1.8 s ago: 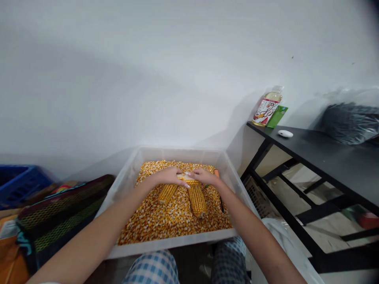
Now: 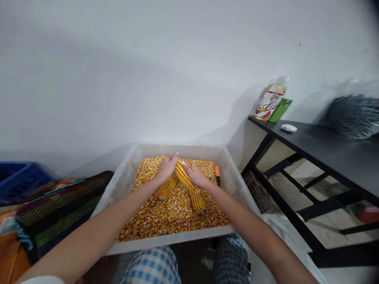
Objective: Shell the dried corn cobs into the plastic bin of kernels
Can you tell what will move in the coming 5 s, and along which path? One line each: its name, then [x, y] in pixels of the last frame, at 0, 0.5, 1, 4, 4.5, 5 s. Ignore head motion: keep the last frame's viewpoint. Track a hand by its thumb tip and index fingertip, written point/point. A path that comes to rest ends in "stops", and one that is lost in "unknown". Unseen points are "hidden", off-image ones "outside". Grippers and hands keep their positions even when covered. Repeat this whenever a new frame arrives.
partly shelled corn cob: [184, 176] [184, 177] [183, 179] [193, 172] [190, 170] [192, 172]
left hand: [178, 154]/[176, 167] [177, 154]/[178, 167] [178, 157]/[179, 167] [193, 164]/[198, 164] [189, 161]/[195, 162] [192, 164]/[196, 165]
right hand: [184, 164]/[180, 175] [183, 163]/[177, 170] [182, 163]/[176, 169] [202, 152]/[194, 154] [197, 153]/[190, 158] [202, 156]/[194, 161]

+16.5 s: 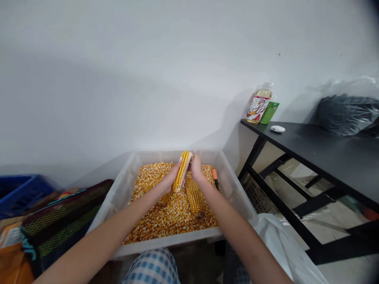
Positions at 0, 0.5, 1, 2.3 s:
left hand: [181, 161]/[187, 174] [184, 164]/[186, 165] [182, 161]/[185, 160] [179, 163]/[180, 164]

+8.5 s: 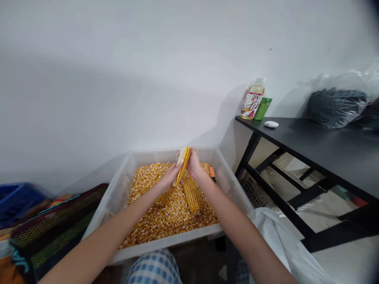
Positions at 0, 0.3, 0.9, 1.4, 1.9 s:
partly shelled corn cob: [182, 166] [177, 166] [174, 164] stops
left hand: [183, 163]/[186, 167] [176, 159]/[184, 170] [175, 162]/[177, 171] [176, 165]/[177, 169] [175, 166]/[175, 172]
right hand: [193, 145]/[184, 152] [187, 146]/[178, 153] [184, 153]/[180, 150] [185, 155]/[180, 153] [183, 157]/[178, 156]

